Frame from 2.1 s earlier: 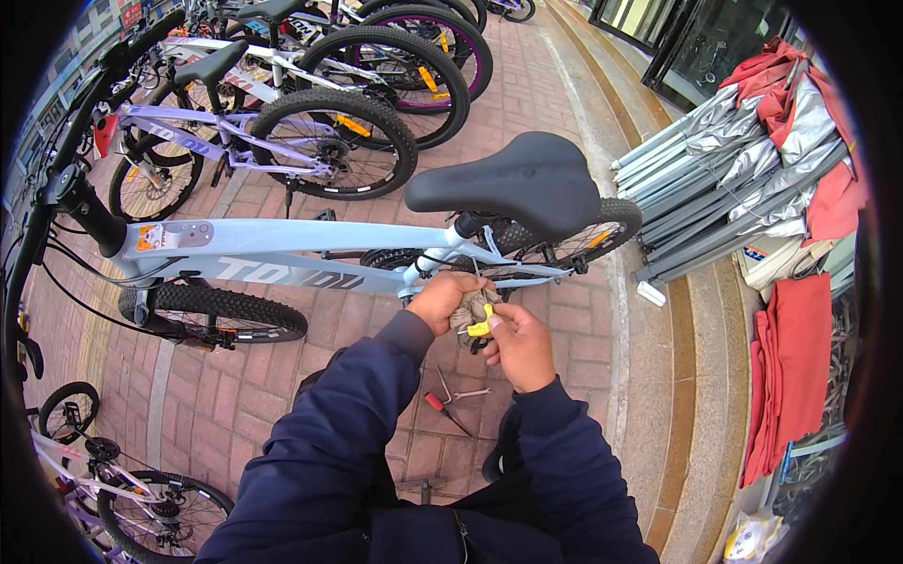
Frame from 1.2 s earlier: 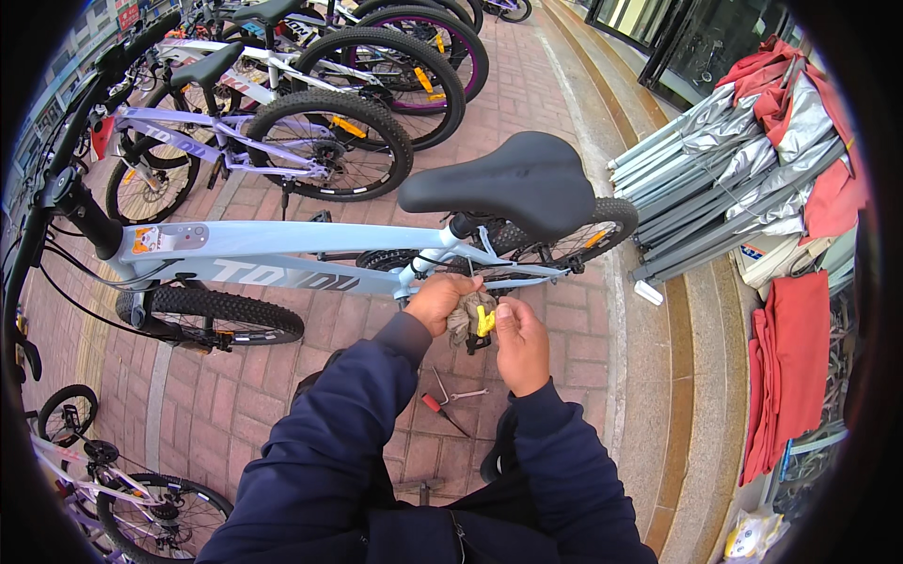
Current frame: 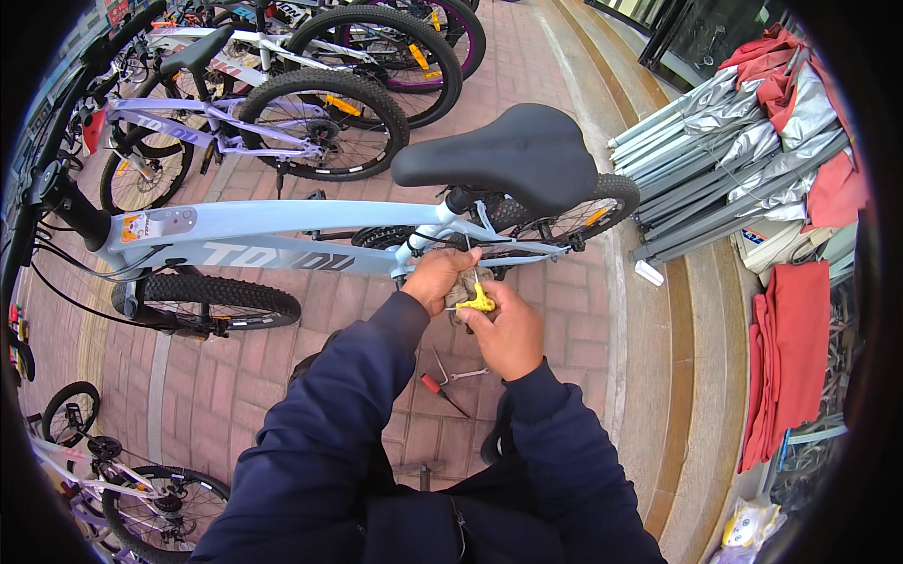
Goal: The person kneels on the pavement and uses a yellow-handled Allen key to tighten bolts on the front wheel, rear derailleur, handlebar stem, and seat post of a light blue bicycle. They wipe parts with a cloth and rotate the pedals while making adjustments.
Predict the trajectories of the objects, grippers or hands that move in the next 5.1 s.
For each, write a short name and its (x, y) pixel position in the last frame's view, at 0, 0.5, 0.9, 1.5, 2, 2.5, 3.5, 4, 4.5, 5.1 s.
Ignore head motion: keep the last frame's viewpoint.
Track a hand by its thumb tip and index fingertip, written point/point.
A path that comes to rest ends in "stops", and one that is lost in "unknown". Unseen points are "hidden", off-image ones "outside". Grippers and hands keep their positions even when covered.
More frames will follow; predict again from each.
yellow T-handle Allen key: (478, 293) (477, 291) (538, 283) (493, 299) (470, 291) (522, 273) (514, 272) (518, 302) (525, 269) (511, 272)
beige cloth: (463, 292) (459, 298) (449, 296) (434, 288) (421, 281) (421, 289) (440, 277) (451, 226) (479, 235) (473, 234)
left hand: (477, 248)/(475, 259) (476, 253)/(476, 258) (469, 252)/(468, 267) (401, 258)/(389, 262) (427, 238)/(432, 248) (434, 245)/(436, 253) (428, 221)/(448, 239) (392, 186)/(445, 184) (458, 205)/(472, 195) (456, 206)/(471, 192)
right hand: (469, 307)/(483, 285) (471, 296)/(476, 283) (536, 282)/(535, 275) (487, 301)/(491, 295) (475, 296)/(474, 289) (522, 274)/(523, 266) (522, 274)/(518, 267) (533, 300)/(528, 297) (535, 268)/(531, 260) (507, 268)/(514, 253)

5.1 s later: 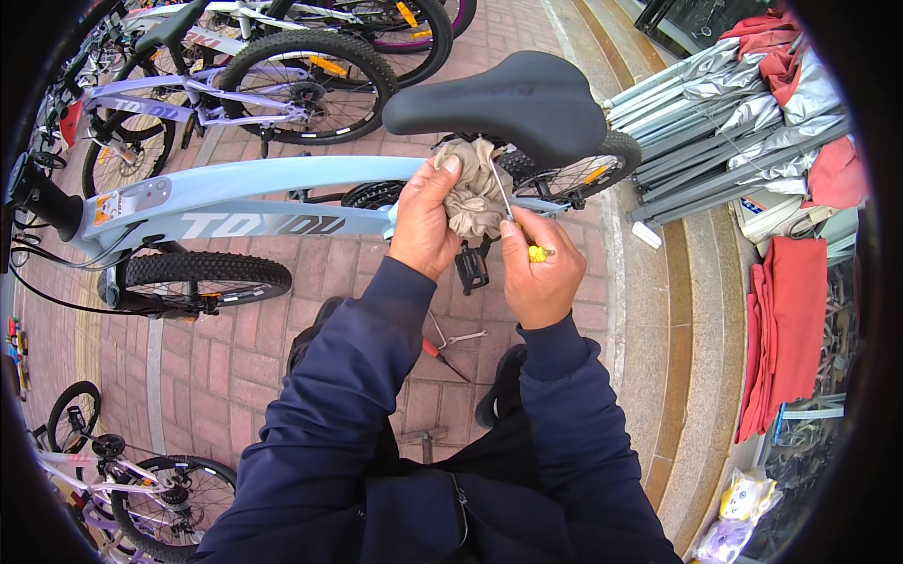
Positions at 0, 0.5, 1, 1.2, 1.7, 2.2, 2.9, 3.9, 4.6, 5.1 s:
yellow T-handle Allen key: (515, 228) (538, 236) (526, 231) (527, 221) (528, 219) (500, 235) (526, 214) (496, 184) (536, 206) (518, 226)
beige cloth: (473, 189) (463, 183) (481, 187) (484, 181) (488, 180) (480, 198) (476, 180) (459, 175) (487, 196) (469, 199)
left hand: (454, 158)/(469, 144) (429, 154)/(453, 140) (458, 169)/(476, 141) (462, 171)/(474, 145) (465, 169)/(473, 150) (467, 196)/(480, 182) (460, 173)/(469, 153) (444, 167)/(449, 140) (479, 196)/(486, 178) (463, 184)/(470, 167)
right hand: (510, 224)/(518, 208) (545, 238)/(542, 234) (530, 231)/(529, 223) (526, 217)/(527, 209) (527, 214)/(529, 204) (503, 231)/(503, 220) (527, 207)/(530, 196) (496, 184)/(489, 177) (539, 206)/(537, 202) (522, 226)/(521, 221)

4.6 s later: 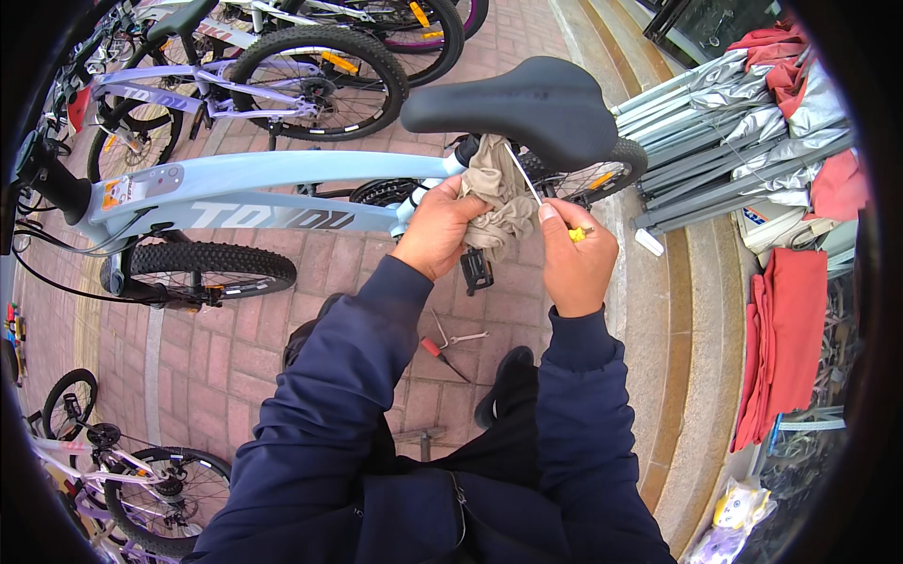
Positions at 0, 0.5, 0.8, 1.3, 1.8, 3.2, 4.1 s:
yellow T-handle Allen key: (545, 209) (526, 228) (523, 236) (505, 242) (474, 262) (434, 274) (439, 277)
beige cloth: (497, 197) (478, 199) (471, 197) (256, 163) (59, 295) hidden hidden
left hand: (489, 197)/(497, 180) (473, 184)/(481, 168) (467, 179)/(473, 159) (250, 204)/(253, 177) (43, 297)/(32, 288) unknown
right hand: (548, 209)/(546, 205) (530, 228)/(529, 223) (526, 236)/(520, 229) (502, 237)/(494, 234) (468, 260)/(465, 257) (433, 277)/(435, 271) (436, 280)/(439, 275)

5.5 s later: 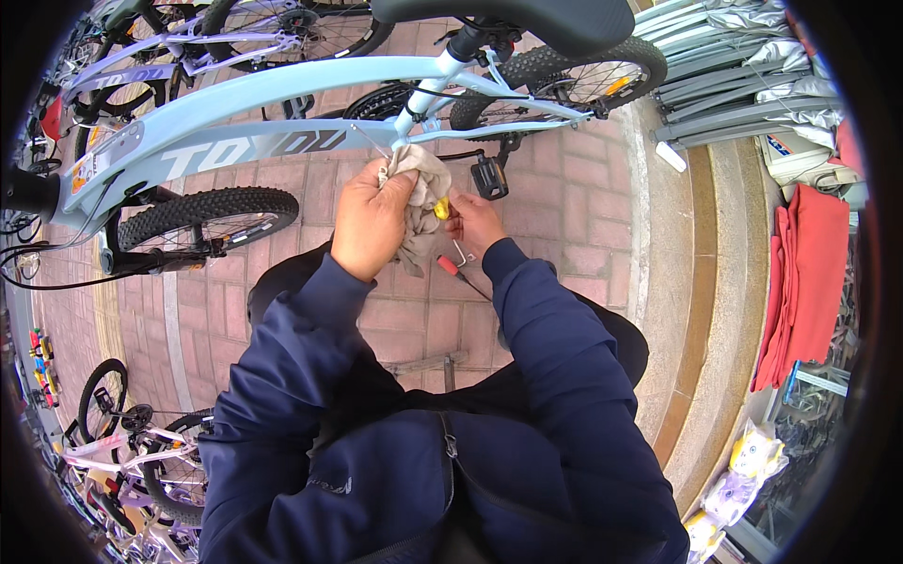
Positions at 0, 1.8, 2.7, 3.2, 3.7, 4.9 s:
yellow T-handle Allen key: (439, 206) (265, 165) (207, 170) (196, 177) (198, 182) hidden
beige cloth: (419, 197) (257, 186) (196, 188) (186, 194) (187, 198) (68, 474)
silver L-shaped hex key: (460, 251) (145, 144) hidden hidden (28, 173) (27, 174)
left hand: (408, 172)/(421, 175) (228, 164)/(238, 152) (176, 181)/(181, 164) (164, 182)/(174, 170) (170, 188)/(175, 170) unknown
right hand: (452, 191)/(443, 207) (202, 131)/(186, 110) unknown

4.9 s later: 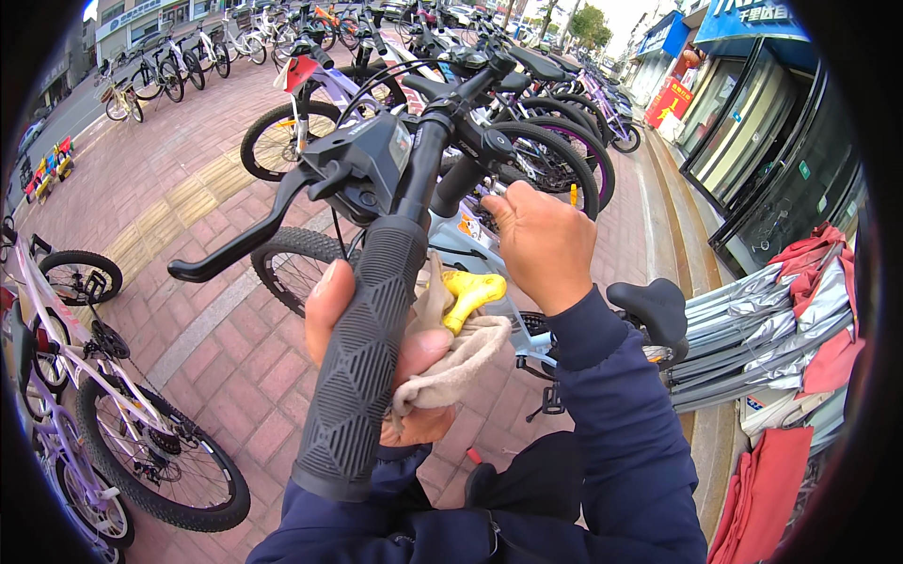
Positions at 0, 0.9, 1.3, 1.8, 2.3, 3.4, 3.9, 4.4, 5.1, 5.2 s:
yellow T-handle Allen key: (464, 303) (470, 310) (459, 305) (446, 306) (436, 314) (438, 317) (431, 322) (437, 319) (440, 276) (447, 281)
beige cloth: (449, 360) (464, 367) (447, 364) (429, 368) (419, 370) (426, 375) (421, 379) (424, 378) (432, 327) (436, 331)
silver L-shaped hex key: (491, 192) (492, 199) (550, 151) (512, 147) (503, 147) (507, 149) (503, 141) (503, 150) (499, 190) (499, 190)
left hand: (440, 346)/(322, 252) (439, 348)/(330, 250) (417, 337)/(319, 247) (413, 362)/(290, 269) (385, 369)/(288, 270) (408, 417)/(261, 301) (388, 450)/(253, 311) (403, 445)/(268, 288) (422, 352)/(351, 272) (424, 361)/(355, 275)
right hand: (486, 198)/(518, 216) (495, 202)/(521, 218) (550, 158)/(549, 160) (520, 142)/(508, 148) (510, 137)/(498, 141) (524, 135)/(500, 165) (510, 133)/(508, 177) (516, 137)/(502, 170) (495, 209)/(502, 192) (493, 210)/(501, 192)

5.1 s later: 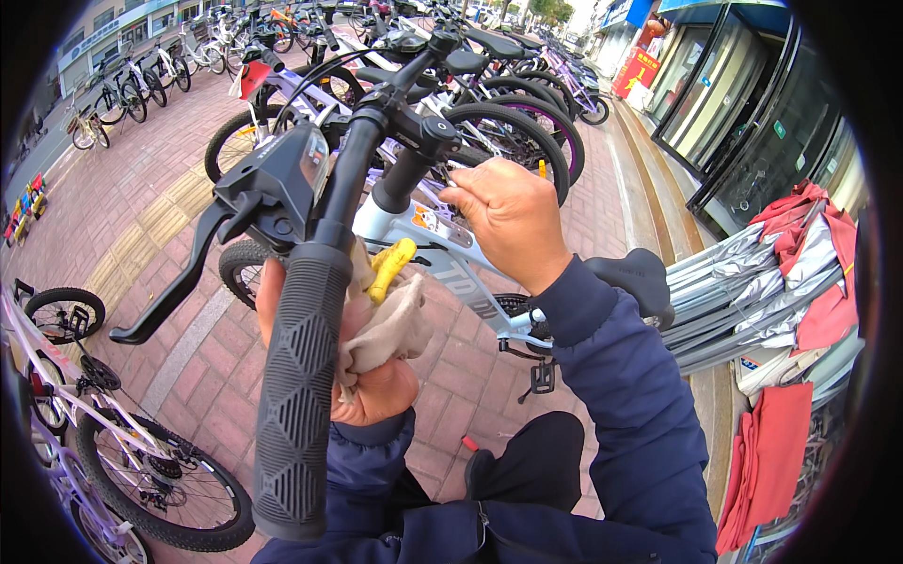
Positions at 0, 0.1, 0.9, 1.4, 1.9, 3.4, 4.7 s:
yellow T-handle Allen key: (387, 275) (393, 279) (397, 298) (377, 297) (352, 298) (483, 363) (496, 348)
beige cloth: (384, 329) (387, 333) (397, 358) (385, 358) (369, 359) (471, 366) (330, 283)
silver L-shaped hex key: (450, 175) (449, 175) hidden hidden hidden (506, 352) hidden
left hand: (373, 357)/(298, 280) (376, 366)/(302, 283) (345, 338)/(244, 291) (339, 330)/(232, 283) (315, 346)/(220, 290) (471, 336)/(477, 335) (341, 272)/(318, 258)
right hand: (447, 195)/(454, 177) (446, 197)/(452, 177) (442, 191)/(449, 196) (443, 191)/(453, 193) (440, 189)/(450, 194) (499, 366)/(506, 341) (482, 352)/(490, 358)

